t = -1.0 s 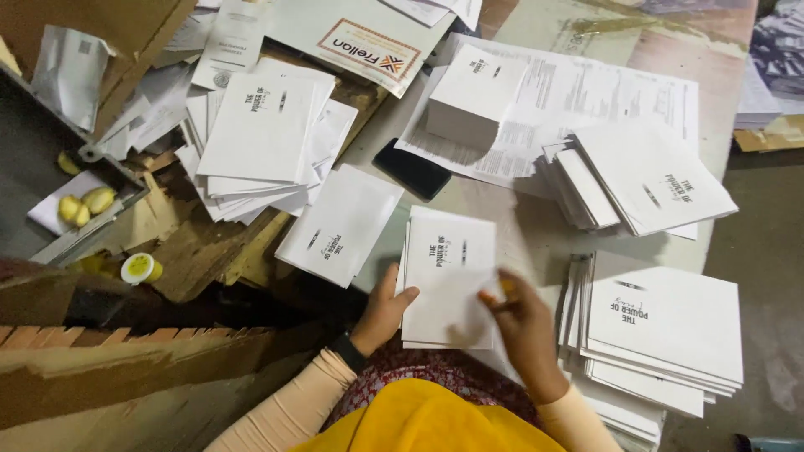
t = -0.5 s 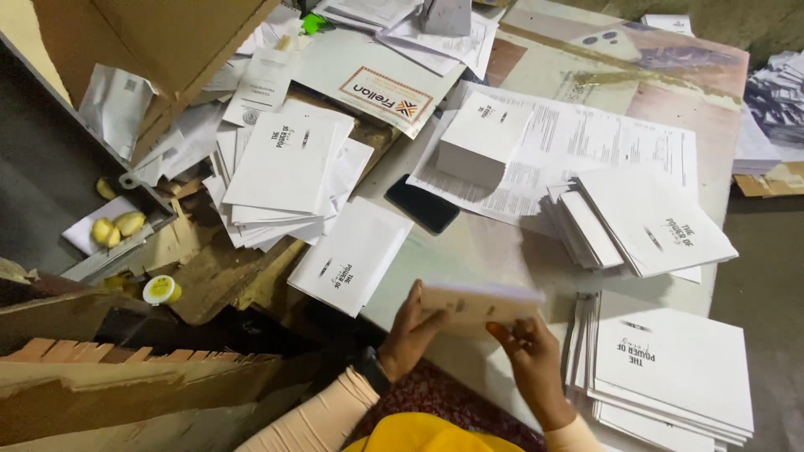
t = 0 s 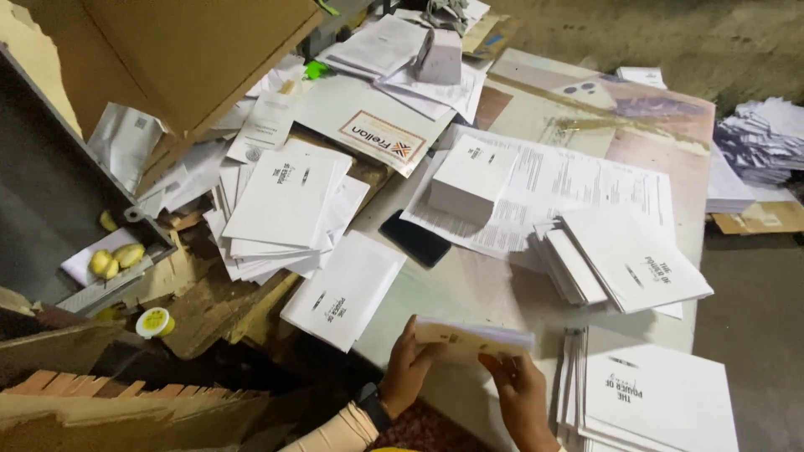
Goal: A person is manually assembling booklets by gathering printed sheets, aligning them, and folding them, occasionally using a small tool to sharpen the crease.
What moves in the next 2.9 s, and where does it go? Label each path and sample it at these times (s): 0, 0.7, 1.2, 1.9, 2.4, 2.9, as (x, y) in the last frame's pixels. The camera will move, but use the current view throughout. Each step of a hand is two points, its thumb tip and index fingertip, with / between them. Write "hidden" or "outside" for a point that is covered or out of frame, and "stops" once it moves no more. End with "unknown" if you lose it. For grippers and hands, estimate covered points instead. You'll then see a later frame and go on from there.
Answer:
white printed booklet sheets: (474, 338) (451, 314) (451, 318) (460, 286) (503, 287) (485, 283)
yellow creasing tool: hidden hidden (526, 344) (511, 333) (541, 351) (534, 332)
left hand: (442, 341)/(438, 328) (430, 314)/(424, 306) (417, 290)/(422, 276) (416, 271)/(420, 259) (448, 266)/(409, 209) (425, 256)/(391, 199)
right hand: (486, 364)/(494, 349) (475, 357)/(489, 350) (493, 350)/(497, 355) (484, 321)/(501, 340) (523, 327)/(546, 344) (508, 316)/(534, 327)

